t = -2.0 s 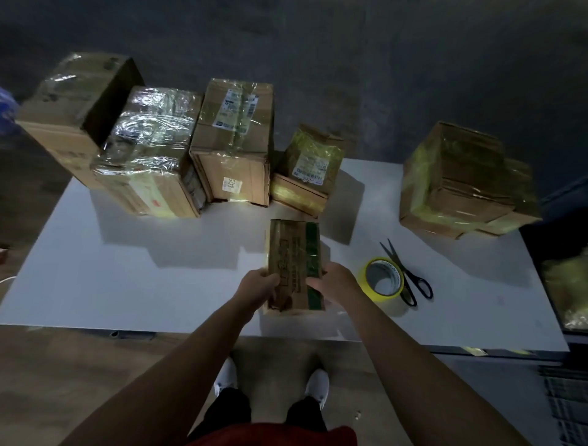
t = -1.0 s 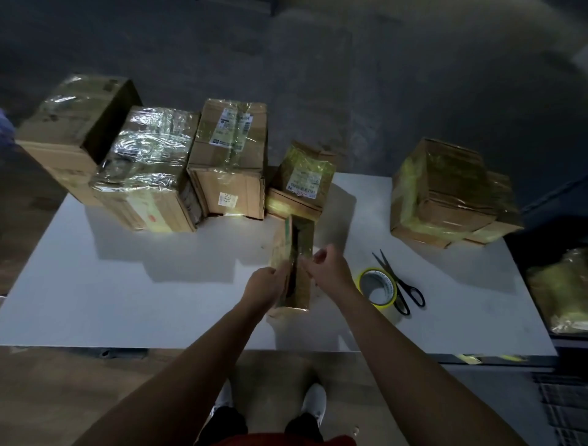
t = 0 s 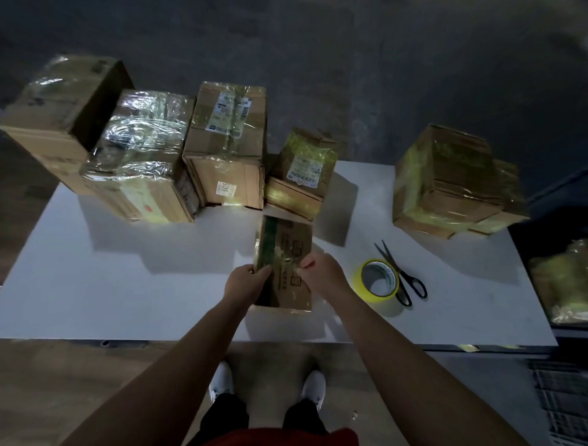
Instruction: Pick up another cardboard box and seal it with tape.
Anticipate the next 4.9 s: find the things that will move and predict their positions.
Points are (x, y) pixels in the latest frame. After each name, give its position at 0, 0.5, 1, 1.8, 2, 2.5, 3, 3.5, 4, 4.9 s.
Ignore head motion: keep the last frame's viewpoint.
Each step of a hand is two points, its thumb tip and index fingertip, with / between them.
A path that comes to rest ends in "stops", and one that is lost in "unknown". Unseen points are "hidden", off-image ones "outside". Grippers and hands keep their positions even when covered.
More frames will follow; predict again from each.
yellow tape roll: (378, 280) (378, 280) (378, 280) (378, 280) (378, 280) (378, 280) (378, 280) (378, 280) (375, 280) (299, 248)
left hand: (269, 265)/(267, 275) (282, 263)/(253, 271) (274, 269)/(244, 270) (275, 279)/(253, 267) (277, 281)/(257, 269) (274, 278)/(256, 271) (275, 277)/(252, 270) (306, 276)/(295, 242) (337, 273)/(339, 265) (294, 227)/(296, 244)
right hand: (300, 269)/(301, 267) (297, 274)/(304, 268) (283, 266)/(305, 256) (276, 265)/(307, 251) (280, 266)/(309, 226) (277, 263)/(288, 217) (281, 266)/(289, 218) (347, 247)/(341, 240) (390, 271)/(391, 264) (313, 240)/(303, 221)

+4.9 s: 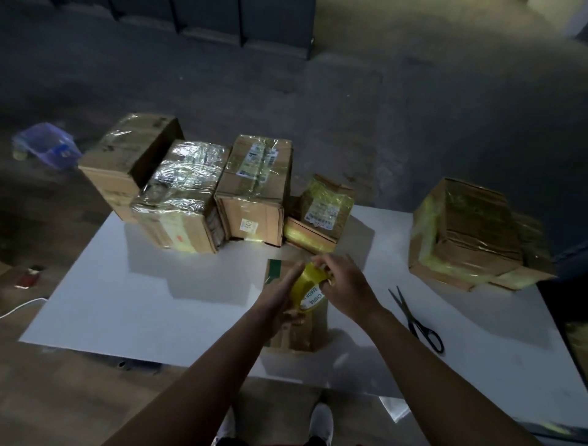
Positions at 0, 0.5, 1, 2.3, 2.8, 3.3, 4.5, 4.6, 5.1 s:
yellow tape roll: (309, 286) (299, 275) (303, 267) (295, 260) (305, 243) (316, 239) (312, 234) stops
left hand: (305, 265)/(307, 282) (291, 276)/(292, 281) (292, 267)/(296, 270) (296, 262)/(291, 260) (304, 248)/(300, 245) (303, 246)/(293, 244) (298, 237)/(295, 243) stops
right hand: (324, 279)/(315, 261) (313, 266)/(307, 251) (319, 260)/(311, 242) (308, 258)/(302, 241) (318, 238)/(315, 222) (329, 233)/(331, 223) (325, 228)/(327, 215) (326, 226)/(326, 214) (322, 228)/(325, 213)

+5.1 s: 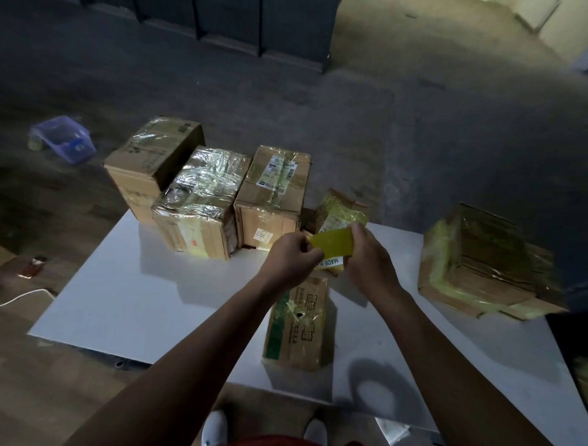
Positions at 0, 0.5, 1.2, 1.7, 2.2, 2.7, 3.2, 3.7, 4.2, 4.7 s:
yellow tape roll: (332, 248) (331, 248) (332, 246) (330, 249) (322, 255) (331, 264) (327, 260) (322, 261) (322, 266) (323, 284)
left hand: (317, 251)/(313, 256) (314, 246)/(312, 257) (314, 235)/(313, 250) (308, 240)/(308, 250) (297, 241)/(297, 248) (304, 249)/(293, 254) (295, 259)/(300, 264) (295, 265)/(293, 270) (297, 261)/(298, 273) (287, 262)/(282, 275)
right hand: (341, 246)/(344, 230) (346, 244)/(346, 231) (346, 244)/(346, 226) (338, 245)/(343, 227) (337, 258)/(332, 240) (338, 272)/(330, 252) (336, 259)/(340, 238) (336, 263)/(334, 242) (336, 266)/(334, 252) (336, 284)/(331, 265)

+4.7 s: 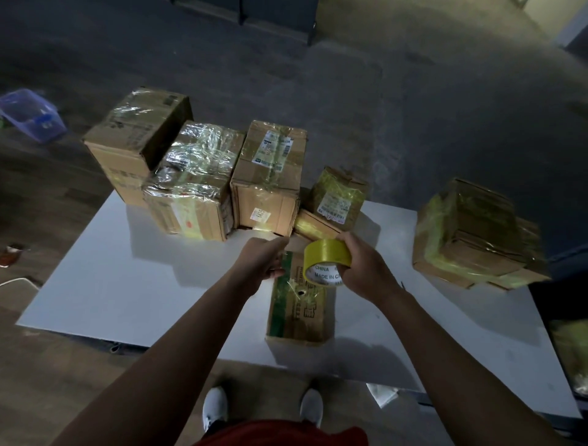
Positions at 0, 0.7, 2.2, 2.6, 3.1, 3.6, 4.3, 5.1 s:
small cardboard box with green stripe: (299, 297) (299, 297) (299, 297) (299, 296) (300, 294) (301, 294) (300, 293) (286, 277)
yellow tape roll: (327, 262) (309, 283) (305, 284) (302, 283) (324, 283) (330, 287) (346, 297) (311, 267)
left hand: (291, 241)/(286, 255) (267, 274)/(261, 290) (272, 282)/(271, 286) (281, 277)/(282, 289) (284, 280)/(274, 272) (313, 307)/(302, 276) (333, 316)/(306, 282) (297, 289)/(288, 251)
right hand: (340, 262)/(334, 243) (299, 287)/(300, 264) (297, 292)/(297, 272) (297, 293)/(293, 262) (324, 288)/(319, 260) (334, 294)/(332, 270) (342, 301)/(342, 283) (316, 274)/(315, 247)

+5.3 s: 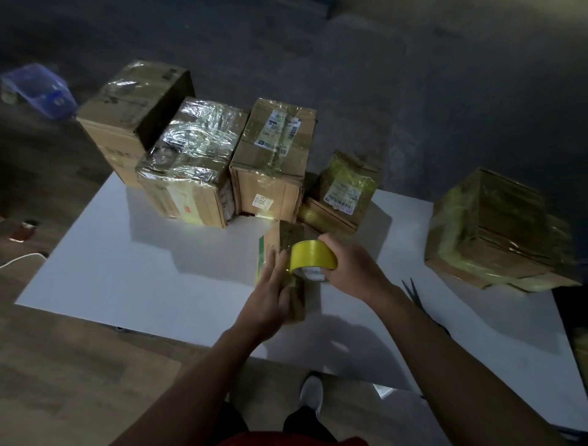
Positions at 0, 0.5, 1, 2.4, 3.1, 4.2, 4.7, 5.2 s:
yellow tape roll: (312, 260) (320, 271) (323, 274) (314, 270) (311, 273) (325, 281) (306, 252) (313, 261)
left hand: (291, 280)/(284, 244) (285, 282)/(280, 252) (293, 286)/(285, 242) (273, 277)/(268, 250) (281, 293)/(268, 259) (311, 301)/(293, 259) (290, 271)/(289, 240) (271, 271)/(277, 242)
right hand: (319, 265)/(318, 238) (321, 275)/(325, 262) (316, 276)/(326, 259) (305, 282)/(305, 251) (312, 282)/(304, 254) (326, 287)/(327, 262) (309, 260)/(302, 228) (316, 268)/(306, 233)

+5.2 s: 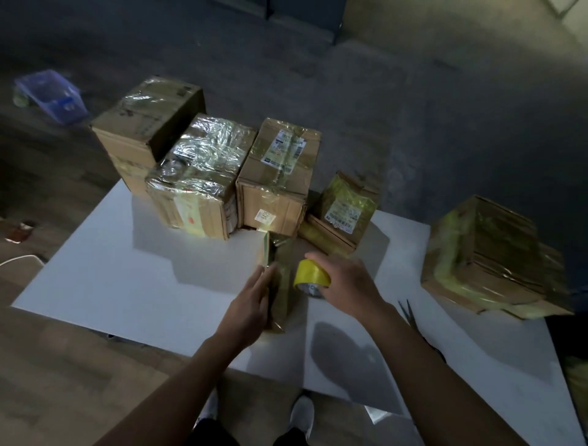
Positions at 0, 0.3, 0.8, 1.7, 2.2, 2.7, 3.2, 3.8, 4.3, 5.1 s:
small cardboard box with green stripe: (277, 281) (267, 281) (272, 282) (269, 285) (261, 289) (260, 289) (261, 288) (256, 290) (295, 282) (299, 279)
yellow tape roll: (312, 278) (296, 279) (302, 287) (305, 282) (272, 278) (299, 287) (311, 288) (308, 297) (333, 320) (338, 330)
left hand: (271, 285)/(278, 257) (281, 291)/(275, 257) (277, 306)/(267, 259) (262, 301)/(262, 266) (257, 307)/(253, 272) (280, 314)/(271, 272) (283, 309)/(275, 277) (289, 322)/(270, 280) (289, 323)/(313, 283) (293, 316)/(315, 280)
right hand: (315, 284)/(307, 249) (293, 284)/(294, 249) (306, 295)/(303, 267) (307, 288)/(299, 257) (275, 287)/(272, 255) (297, 296)/(296, 269) (315, 299)/(306, 272) (305, 309)/(309, 280) (331, 338)/(343, 326) (345, 318)/(346, 325)

